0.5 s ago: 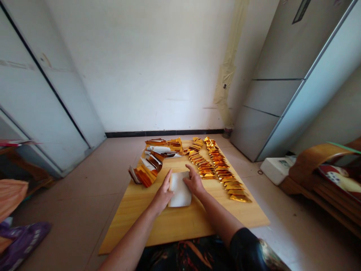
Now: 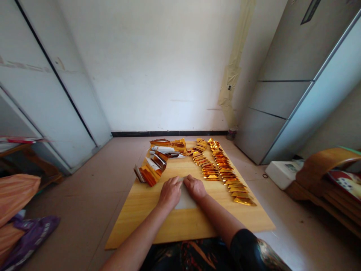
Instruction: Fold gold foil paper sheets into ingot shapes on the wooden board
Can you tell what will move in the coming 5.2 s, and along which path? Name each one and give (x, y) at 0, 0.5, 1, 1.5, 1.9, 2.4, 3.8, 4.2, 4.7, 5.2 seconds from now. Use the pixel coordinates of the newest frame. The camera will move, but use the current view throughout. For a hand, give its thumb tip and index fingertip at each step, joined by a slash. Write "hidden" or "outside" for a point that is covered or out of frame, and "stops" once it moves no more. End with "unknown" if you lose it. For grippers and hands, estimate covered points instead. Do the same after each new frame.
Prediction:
gold foil sheet with white back: (184, 195) (184, 187) (184, 185) (185, 187) stops
left hand: (178, 189)/(182, 182) (181, 185)/(183, 176) (180, 185)/(184, 181) (182, 208)/(184, 195) (181, 196)/(183, 196) (179, 198)/(181, 195) (178, 200)/(182, 195) stops
right hand: (186, 184)/(185, 185) (187, 182)/(185, 179) (185, 196)/(183, 193) (189, 194)/(190, 200) (191, 195)/(190, 196) (214, 185)/(210, 183) (212, 178)/(208, 174) (212, 177)/(208, 173) (216, 181)/(211, 175) (212, 179)/(209, 178)

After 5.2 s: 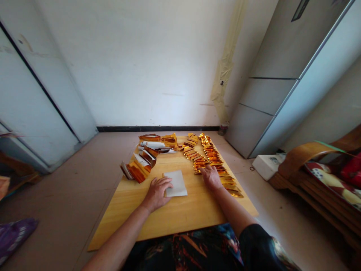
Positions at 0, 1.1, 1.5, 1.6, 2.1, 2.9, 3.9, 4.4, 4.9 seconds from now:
gold foil sheet with white back: (176, 183) (163, 175) stops
folded gold foil ingot: (199, 172) (184, 178) (185, 181) (185, 181) (185, 182) (186, 182) (187, 182) (185, 182) (200, 174)
left hand: (166, 195)/(172, 188) (178, 182)/(183, 180) (180, 182)/(182, 185) (180, 181)/(182, 184) (180, 180)/(181, 181) (181, 179)/(181, 179) (180, 185)/(182, 180) stops
right hand: (202, 173)/(199, 172) (185, 180)/(184, 172) (190, 181)/(189, 181) (190, 181)/(189, 182) (189, 179)/(190, 181) (190, 179)/(189, 180) (192, 182)/(189, 178) (194, 178)/(192, 179) (206, 173)/(206, 174)

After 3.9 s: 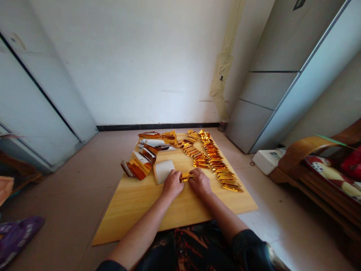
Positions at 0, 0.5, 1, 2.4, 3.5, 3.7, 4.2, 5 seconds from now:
gold foil sheet with white back: (164, 171) (164, 171) (164, 171) (168, 170) (172, 172) stops
folded gold foil ingot: (187, 178) (186, 178) (200, 170) stops
left hand: (181, 181)/(182, 176) (180, 181)/(181, 174) (180, 183)/(181, 175) (168, 178)/(169, 172) (165, 171)/(166, 173) (164, 171)/(165, 170) (163, 173)/(165, 165) (162, 170)/(163, 164)
right hand: (192, 178)/(189, 175) (194, 174)/(192, 175) (206, 169)/(205, 170) (177, 179)/(177, 181) (179, 171)/(178, 172) (177, 168)/(177, 170) (178, 168)/(178, 165) (176, 171)/(176, 170)

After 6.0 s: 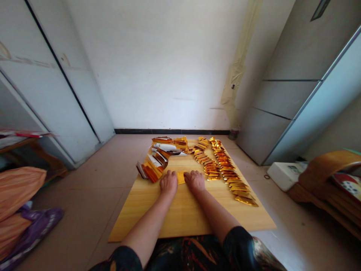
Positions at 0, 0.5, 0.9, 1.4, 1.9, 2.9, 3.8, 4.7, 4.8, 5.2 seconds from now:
left hand: (173, 176)/(174, 177) (177, 181)/(180, 177) (177, 183)/(182, 179) (179, 186)/(180, 177) (177, 187)/(180, 178) (173, 188)/(179, 178) (173, 189)/(180, 178) (177, 188)/(180, 178) (177, 188)/(180, 177) (176, 188)/(179, 175)
right hand: (186, 176)/(185, 175) (189, 182)/(190, 184) (190, 183)/(191, 184) (189, 182)/(187, 180) (184, 187)/(182, 188) (188, 189)/(187, 186) (185, 188)/(182, 189) (188, 185)/(187, 175) (188, 185)/(187, 175) (188, 183)/(186, 181)

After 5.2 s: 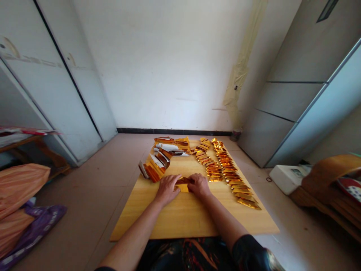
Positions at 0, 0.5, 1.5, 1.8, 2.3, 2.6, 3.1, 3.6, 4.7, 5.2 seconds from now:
gold foil sheet with white back: (183, 184) (183, 183) (185, 182) (185, 179) stops
left hand: (177, 188)/(181, 175) (177, 188)/(180, 172) (181, 189)/(183, 185) (179, 183)/(183, 183) (180, 176)/(183, 174) (179, 177)/(181, 169) (180, 178)/(182, 173) (181, 179)/(183, 178) (178, 184)/(183, 180) (178, 185)/(183, 180)
right hand: (190, 184)/(188, 181) (190, 184)/(188, 175) (189, 185)/(189, 188) (189, 185)/(188, 184) (192, 175)/(192, 174) (193, 176)/(192, 175) (193, 175)/(193, 177) (193, 175)/(192, 178) (191, 185)/(189, 184) (195, 179)/(192, 181)

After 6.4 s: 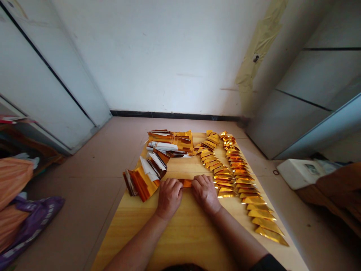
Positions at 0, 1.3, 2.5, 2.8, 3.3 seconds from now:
left hand: (179, 187)/(182, 189) (179, 185)/(180, 186) (181, 191)/(185, 190) (179, 195)/(185, 192) (175, 196)/(183, 189)
right hand: (192, 185)/(193, 188) (195, 182)/(197, 184) (199, 181)/(196, 183) (194, 182)/(192, 185) (184, 186)/(190, 182)

